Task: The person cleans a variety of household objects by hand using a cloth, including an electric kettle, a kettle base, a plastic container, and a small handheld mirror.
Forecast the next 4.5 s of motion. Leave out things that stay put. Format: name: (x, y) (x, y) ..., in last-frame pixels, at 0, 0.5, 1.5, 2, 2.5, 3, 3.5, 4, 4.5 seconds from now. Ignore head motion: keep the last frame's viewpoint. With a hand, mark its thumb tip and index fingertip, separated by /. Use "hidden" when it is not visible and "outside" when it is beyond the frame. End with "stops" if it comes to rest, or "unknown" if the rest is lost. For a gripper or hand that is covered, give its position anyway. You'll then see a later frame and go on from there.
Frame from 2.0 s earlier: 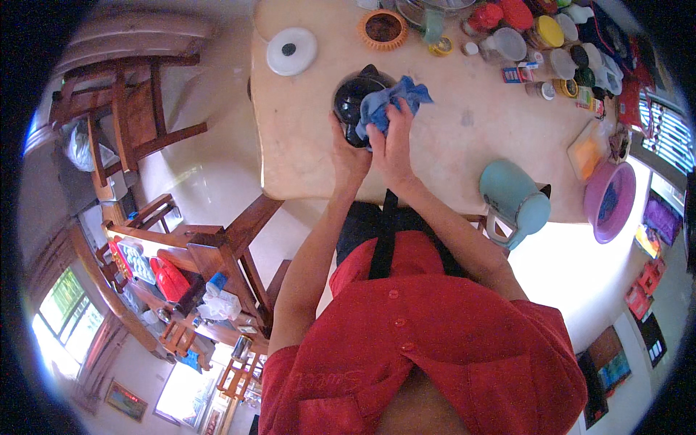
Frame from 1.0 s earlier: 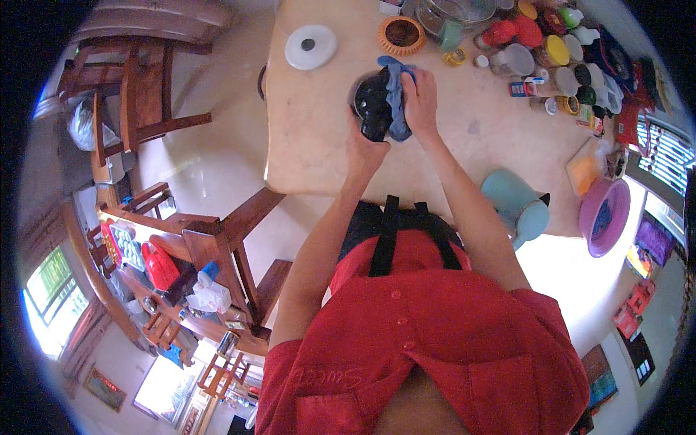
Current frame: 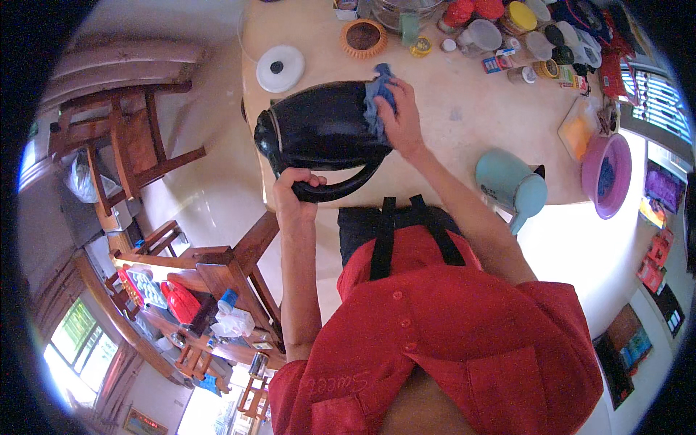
black electric kettle: (323, 128) (333, 132) (325, 107) (315, 109) (316, 127) (319, 138) (347, 130) (309, 128) (305, 146)
blue cleaning cloth: (378, 101) (390, 110) (337, 124) (382, 130) (368, 115) (362, 129) (313, 134) (344, 138) (308, 106)
left hand: (302, 172)/(299, 174) (302, 180)/(300, 183) (316, 132)/(313, 129) (281, 135)/(291, 142) (292, 142)/(302, 152) (296, 147)/(306, 154) (294, 148)/(317, 132) (263, 145)/(286, 141) (324, 161)/(305, 145)
right hand: (373, 102)/(380, 89) (390, 84)/(376, 85) (341, 146)/(335, 125) (382, 142)/(382, 113) (353, 145)/(362, 116) (359, 161)/(352, 141) (310, 156)/(308, 139) (357, 177)/(343, 155) (319, 129)/(311, 106)

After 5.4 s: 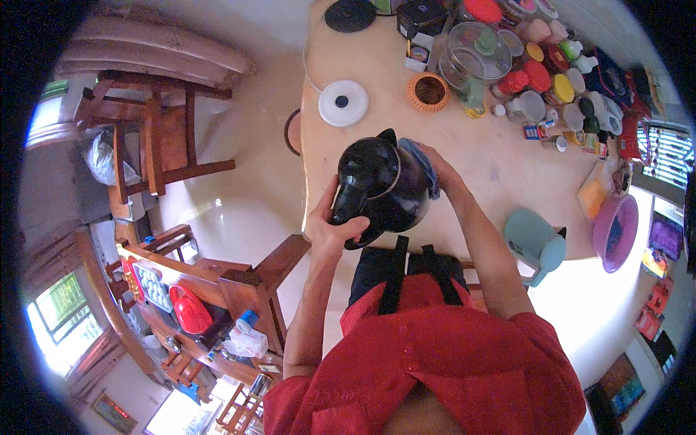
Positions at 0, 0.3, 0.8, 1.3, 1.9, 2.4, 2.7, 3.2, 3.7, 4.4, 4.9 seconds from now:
black electric kettle: (381, 185) (354, 153) (311, 23) outside (307, 16) (302, 24) (301, 26) (298, 26) (301, 25) (302, 25) (311, 2)
blue cleaning cloth: (422, 166) (411, 144) (405, 157) (406, 160) (369, 91) (350, 17) (347, 10) (356, 33) (366, 25) (361, 24) (375, 89)
left hand: (365, 221)/(338, 178) (331, 184)/(311, 152) (305, 38)/(291, 26) outside (311, 28)/(292, 18) (307, 41)/(284, 35) (308, 42)/(284, 38) (307, 40)/(281, 37) (310, 41)/(283, 37) (309, 43)/(283, 38) (317, 13)/(301, 7)
right hand: (399, 157)/(394, 146) (403, 126)/(391, 126) (398, 156)/(413, 139) (400, 158)/(414, 142) (365, 83)/(379, 74) (349, 28)/(343, 14) (352, 26)/(346, 13) (364, 43)/(356, 31) (364, 34)/(367, 15) (360, 49)/(356, 40) (379, 113)/(375, 100)

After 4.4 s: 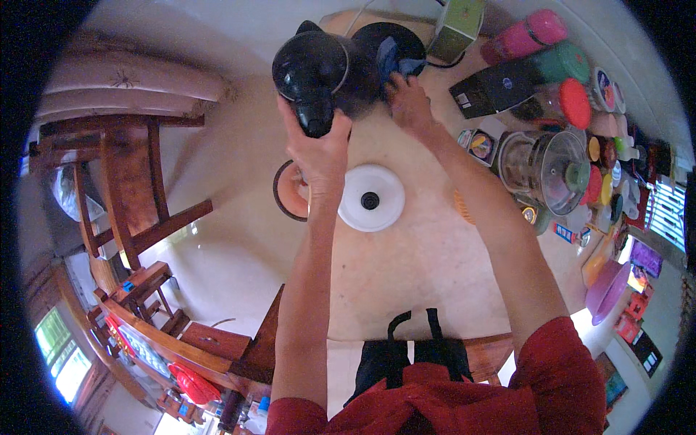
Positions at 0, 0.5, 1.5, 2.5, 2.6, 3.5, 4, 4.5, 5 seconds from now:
black electric kettle: (324, 74) (353, 39) (397, 29) (410, 48) stops
blue cleaning cloth: (396, 63) (407, 166) (402, 166) (485, 294) (477, 296) (470, 338) (481, 329) (499, 323) (543, 300)
teal electric kettle: (535, 324) (535, 324) (535, 324) (535, 324) (535, 324) (530, 326) (456, 318) (410, 304) (419, 314)
left hand: (338, 115)/(290, 93) (367, 68)/(331, 45) (408, 51)/(376, 25) (463, 324)/(463, 315) (490, 343)/(492, 334) (506, 347)/(501, 344) (447, 342)/(441, 340) (410, 325)/(404, 322) (399, 336)/(382, 335)
right hand: (391, 102)/(387, 87) (410, 198)/(408, 184) (405, 197)/(403, 185) (468, 309)/(472, 303) (463, 312)/(468, 306) (466, 338)/(473, 329) (478, 336)/(479, 330) (507, 317)/(507, 312) (564, 289)/(564, 286)

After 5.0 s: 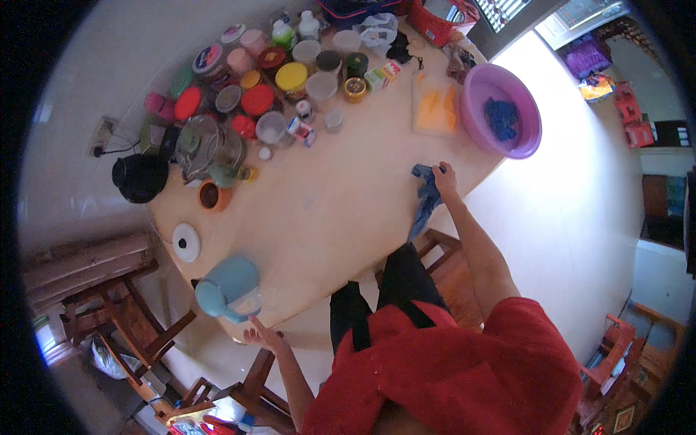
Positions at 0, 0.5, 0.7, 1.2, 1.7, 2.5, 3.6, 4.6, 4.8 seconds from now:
blue cleaning cloth: (425, 196) (436, 170) (432, 178) (443, 212) (450, 171) (372, 165) (359, 137) (376, 136) (386, 158)
flat clear plastic container with orange contents: (436, 105) (435, 105) (430, 115) (440, 149) (420, 146) (396, 182) (372, 203) (368, 188) (351, 187)
left hand: (255, 315)/(252, 321) (390, 218)/(383, 216) (409, 192)/(402, 190) (419, 164)/(404, 164) (410, 181)/(392, 169) (382, 221)/(344, 198) (354, 241)/(327, 216) (331, 233)/(348, 214) (325, 222)/(337, 207)
right hand: (435, 165)/(440, 162) (444, 133)/(452, 128) (440, 149)/(446, 145) (441, 193)/(444, 198) (448, 166)/(442, 158) (372, 183)/(370, 165) (354, 130)/(351, 125) (379, 130)/(372, 131) (388, 158)/(383, 153)

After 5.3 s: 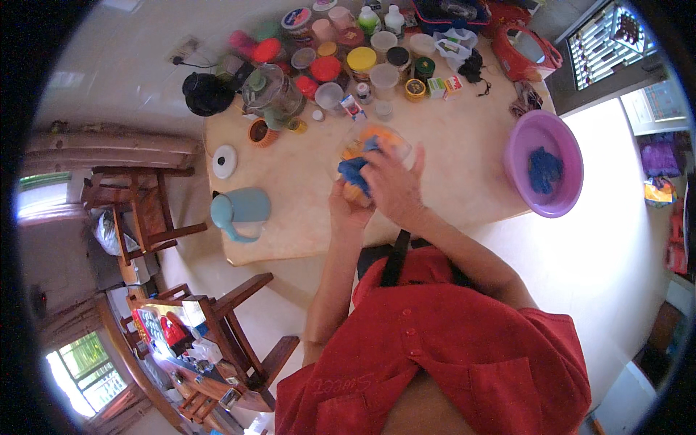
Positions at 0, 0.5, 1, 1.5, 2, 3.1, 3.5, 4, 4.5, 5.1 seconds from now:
blue cleaning cloth: (357, 172) (412, 151) (432, 160) (426, 177) (385, 169) (394, 159) (439, 149) (447, 160) (385, 197) (413, 160)
flat clear plastic container with orange contents: (372, 158) (374, 166) (388, 167) (377, 157) (377, 192) (368, 172) (375, 180) (385, 170) (386, 154) (393, 189)
left hand: (341, 176)/(353, 164) (361, 188)/(340, 163) (361, 189)/(337, 158) (382, 181)/(355, 157) (383, 209)/(369, 175) (366, 194)/(346, 161) (349, 203)/(337, 168) (339, 183)/(327, 165) (352, 160)/(371, 154) (379, 207)/(377, 173)
right hand: (369, 188)/(366, 172) (413, 121)/(419, 126) (430, 142)/(417, 143) (423, 156)/(418, 166) (388, 162)/(390, 148) (388, 178)/(389, 159) (441, 117)/(428, 127) (433, 163)/(432, 142) (391, 228)/(378, 202) (406, 139)/(409, 107)

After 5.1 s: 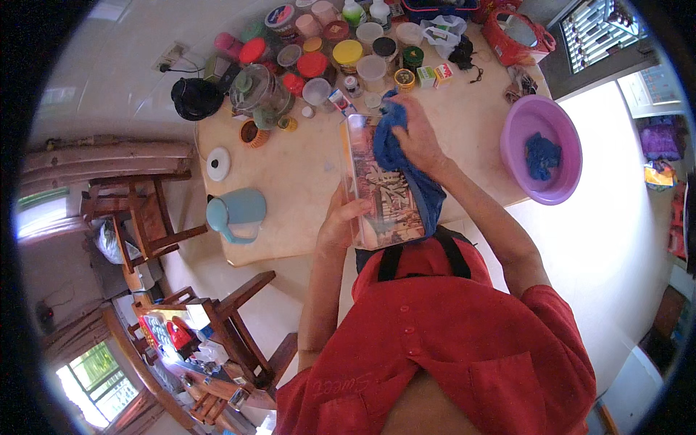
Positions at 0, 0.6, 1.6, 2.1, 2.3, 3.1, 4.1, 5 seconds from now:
blue cleaning cloth: (400, 154) (378, 156) (391, 167) (332, 180) (365, 147) (392, 131) (416, 116) (438, 195)
flat clear plastic container with orange contents: (381, 185) (353, 175) (326, 152) (337, 149) (330, 164) (368, 168) (410, 183) (366, 167)
left hand: (367, 205)/(364, 170) (337, 199)/(335, 171) (331, 172)/(324, 154) (303, 177)/(323, 158) (317, 178)/(325, 163) (385, 189)/(371, 161) (424, 202)/(401, 169) (371, 196)/(374, 162)
right hand: (392, 133)/(392, 101) (384, 177)/(371, 151) (391, 196)/(383, 166) (347, 207)/(325, 182) (375, 153)/(371, 139) (386, 151)/(389, 131) (405, 143)/(404, 126) (457, 175)/(443, 180)

